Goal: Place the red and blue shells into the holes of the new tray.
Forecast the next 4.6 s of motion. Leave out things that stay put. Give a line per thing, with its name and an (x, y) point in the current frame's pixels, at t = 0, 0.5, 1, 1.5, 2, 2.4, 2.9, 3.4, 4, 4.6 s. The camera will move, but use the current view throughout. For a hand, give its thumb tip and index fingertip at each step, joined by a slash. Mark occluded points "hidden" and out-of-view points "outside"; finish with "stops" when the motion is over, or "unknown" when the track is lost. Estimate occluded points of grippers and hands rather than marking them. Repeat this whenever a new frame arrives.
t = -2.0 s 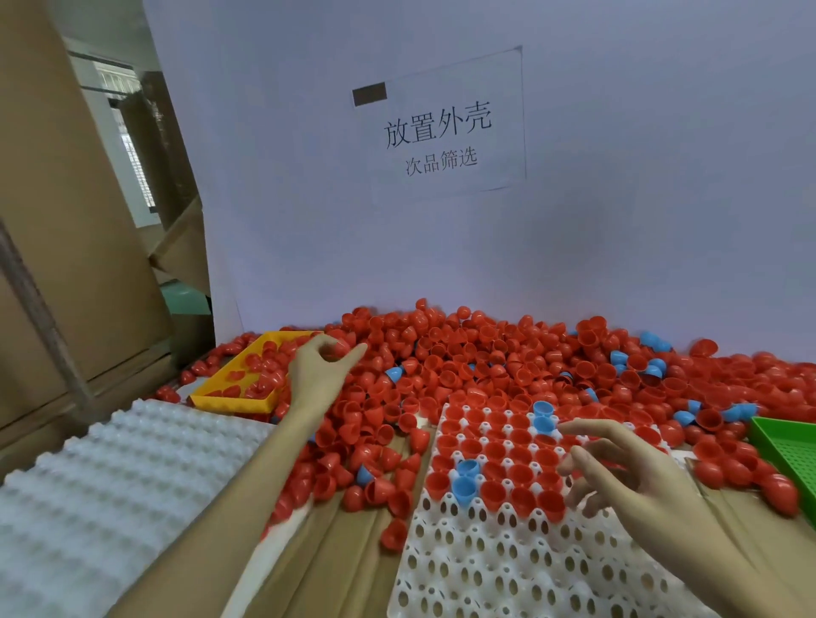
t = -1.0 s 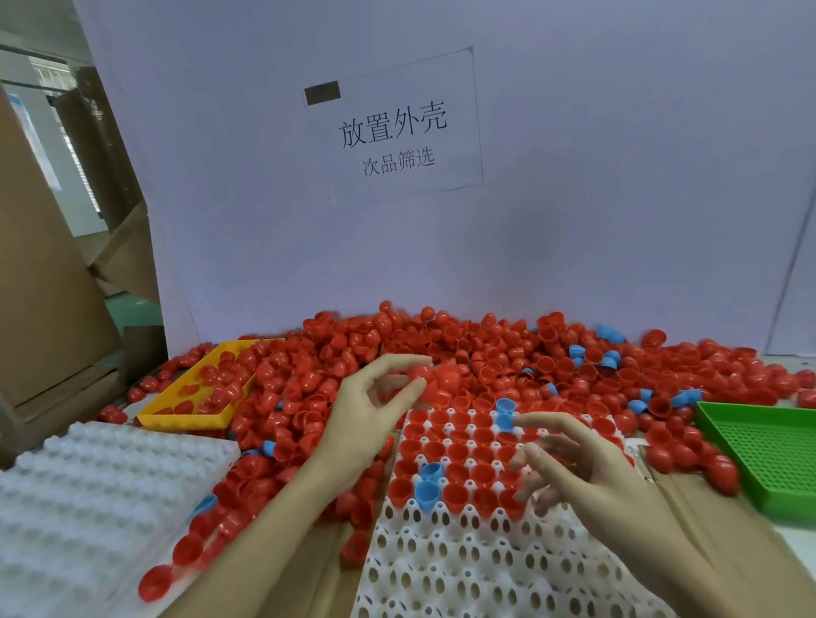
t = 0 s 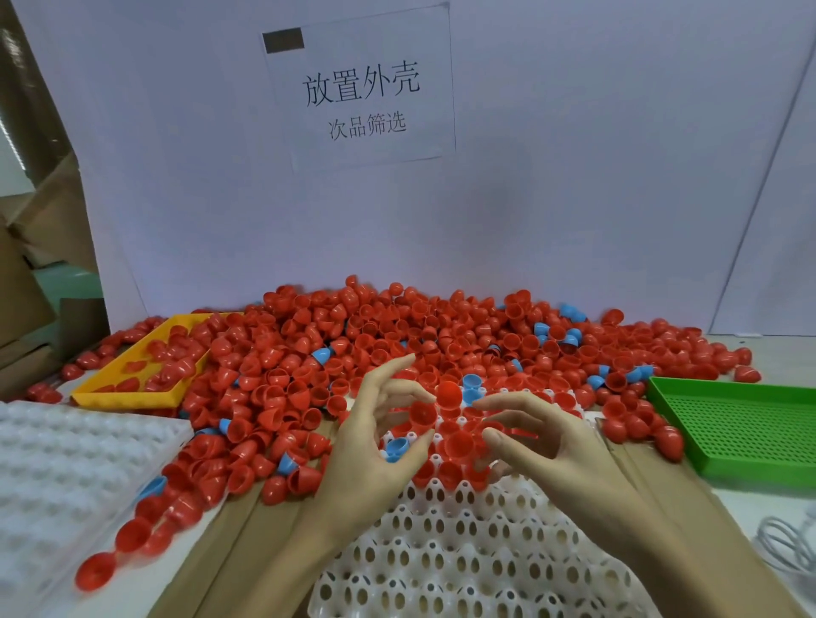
red hinged plastic shell: (435, 405) (394, 383) (437, 415) (452, 447) (451, 448) (455, 436) (479, 453) (518, 457) (506, 465) (504, 461)
left hand: (435, 432)/(415, 359) (395, 408)/(354, 337) (435, 432)/(408, 359) (449, 439)/(447, 435) (442, 432)/(445, 436) (456, 446)/(453, 421) (474, 476)/(479, 431) (384, 422)/(407, 420) (455, 475)/(473, 440) (460, 485)/(484, 453)
right hand: (486, 435)/(478, 404) (451, 334)/(476, 292) (448, 426)/(440, 392) (457, 468)/(456, 430) (459, 462)/(457, 433) (472, 448)/(466, 417) (487, 450)/(476, 434) (520, 457)/(515, 446) (495, 455)/(488, 451) (487, 457)/(479, 441)

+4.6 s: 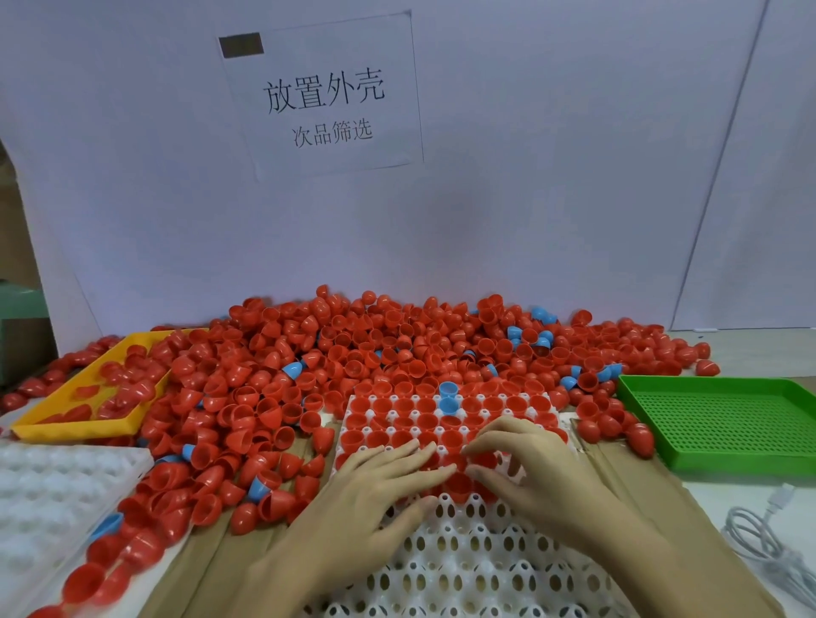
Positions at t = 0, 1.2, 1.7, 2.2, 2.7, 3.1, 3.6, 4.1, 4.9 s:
red hinged plastic shell: hidden (411, 345) (440, 442) (460, 427) (453, 432) (454, 446) (515, 460) (517, 476) (519, 476)
left hand: (439, 499)/(462, 463) (410, 343)/(418, 338) (429, 436)/(445, 427) (462, 446)/(454, 413) (469, 458)/(451, 429) (447, 432)/(440, 386) (425, 444)/(420, 417) (494, 524)/(509, 468) (366, 395)/(374, 390)
right hand: (466, 467)/(457, 451) (494, 428)/(483, 432) (454, 451)/(444, 422) (486, 415)/(460, 409) (473, 428)/(468, 413) (468, 455)/(452, 438) (517, 459)/(511, 455) (508, 457)/(501, 454) (527, 409)/(512, 416)

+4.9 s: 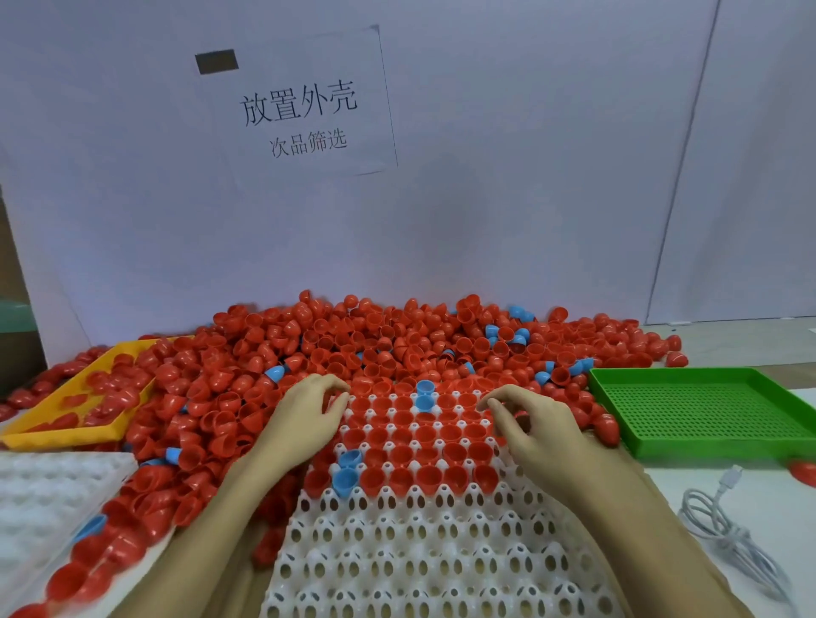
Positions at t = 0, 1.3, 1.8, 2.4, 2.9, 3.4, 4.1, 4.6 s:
red hinged plastic shell: hidden (422, 372) (427, 416) (424, 421) (426, 431) (427, 431) (504, 447) (511, 465)
left hand: (344, 395)/(352, 390) (422, 377)/(415, 360) (416, 418)/(424, 408) (412, 423)/(421, 405) (433, 444)/(430, 413) (419, 426)/(432, 409) (331, 399)/(345, 402) (368, 432)/(362, 410)
right hand: (493, 403)/(480, 410) (482, 404)/(466, 409) (456, 418)/(437, 398) (452, 422)/(430, 403) (446, 421)/(436, 436) (433, 446)/(430, 429) (513, 449)/(507, 445) (499, 447)/(504, 447)

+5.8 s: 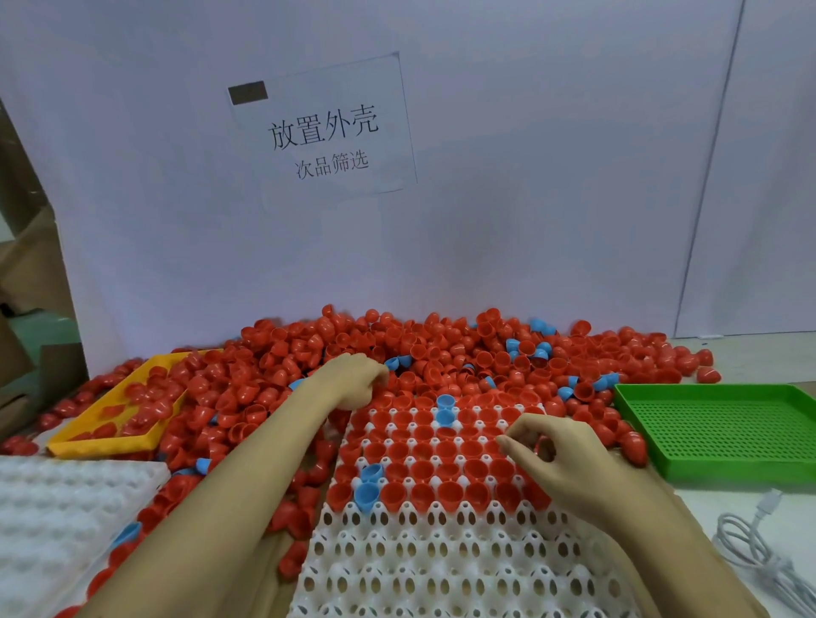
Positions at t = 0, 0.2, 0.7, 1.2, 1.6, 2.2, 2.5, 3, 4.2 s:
red hinged plastic shell: hidden hidden (387, 362) (427, 424) (400, 429) (439, 452) (461, 430) (468, 427) (432, 453)
left hand: (365, 381)/(382, 381) (370, 383)/(385, 376) (394, 392)/(392, 371) (437, 449)/(433, 427) (402, 448)/(408, 428) (422, 468)/(427, 456) (438, 531)/(424, 512) (320, 411)/(299, 386) (424, 455)/(419, 428)
right hand: (499, 441)/(502, 454) (496, 440)/(501, 453) (495, 431)/(496, 451) (444, 480)/(437, 445) (430, 491)/(423, 456) (442, 468)/(438, 447) (466, 448)/(461, 432) (472, 444)/(469, 427) (438, 473)/(435, 426)

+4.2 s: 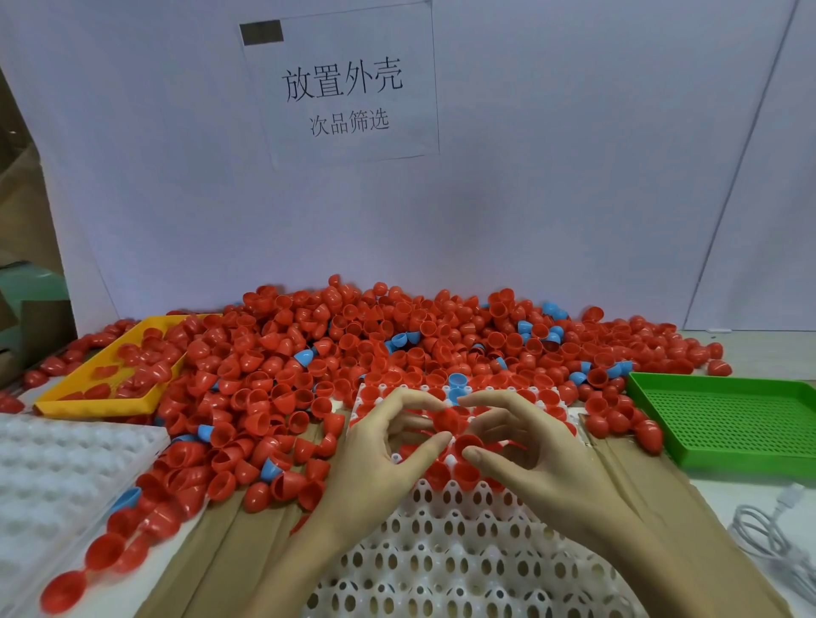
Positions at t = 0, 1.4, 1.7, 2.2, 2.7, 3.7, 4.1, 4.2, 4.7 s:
red hinged plastic shell: (458, 432) (584, 466) stops
red hinged plastic shell: hidden hidden hidden hidden (349, 375) (499, 426) (473, 431) (481, 433) (417, 412)
left hand: (447, 433)/(443, 406) (423, 421)/(430, 435) (399, 415)/(401, 430) (322, 409)/(336, 401) (346, 372)/(355, 366) (492, 445)/(501, 436) (458, 435)/(452, 418) (425, 417)/(426, 409) (303, 391)/(310, 384)
right hand: (464, 453)/(462, 404) (591, 464)/(580, 461) (583, 429)/(578, 437) (534, 414)/(529, 435) (535, 410)/(531, 435) (514, 434)/(499, 373) (487, 454)/(477, 417) (488, 451)/(481, 417) (417, 420)/(411, 402)

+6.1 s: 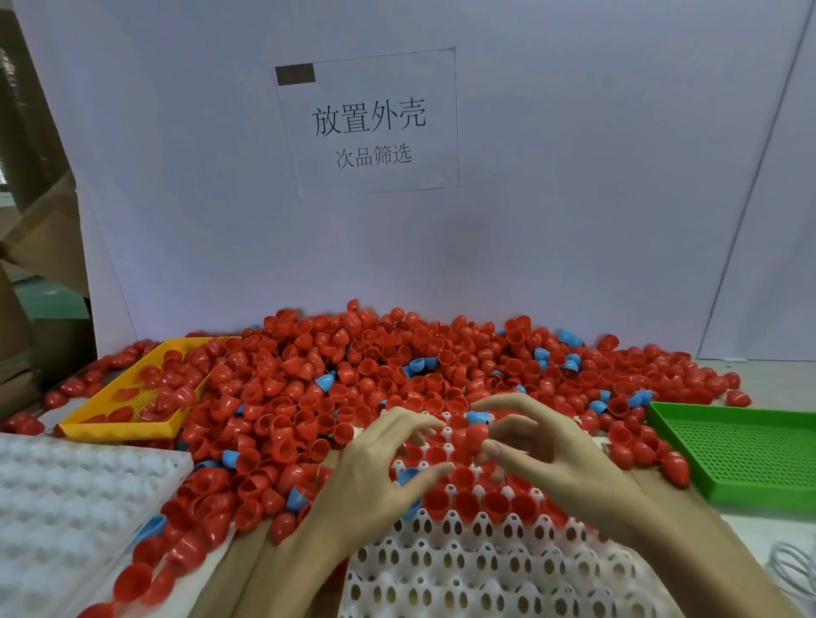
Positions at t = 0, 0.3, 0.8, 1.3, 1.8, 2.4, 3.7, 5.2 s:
red hinged plastic shell: (473, 441) (474, 466) (470, 459) (475, 462) (467, 461) (377, 509) (370, 546) (370, 546)
left hand: (452, 463)/(447, 424) (482, 483)/(477, 453) (459, 444)/(493, 468) (468, 450)/(476, 431) (455, 467)/(468, 441) (379, 505)/(383, 496) (474, 403)/(473, 403) (437, 357)/(447, 346)
right hand: (483, 445)/(473, 410) (490, 471)/(480, 451) (490, 474)/(483, 447) (494, 469)/(484, 465) (492, 472)/(482, 435) (525, 452)/(513, 421) (550, 431)/(537, 414) (557, 427)/(544, 410)

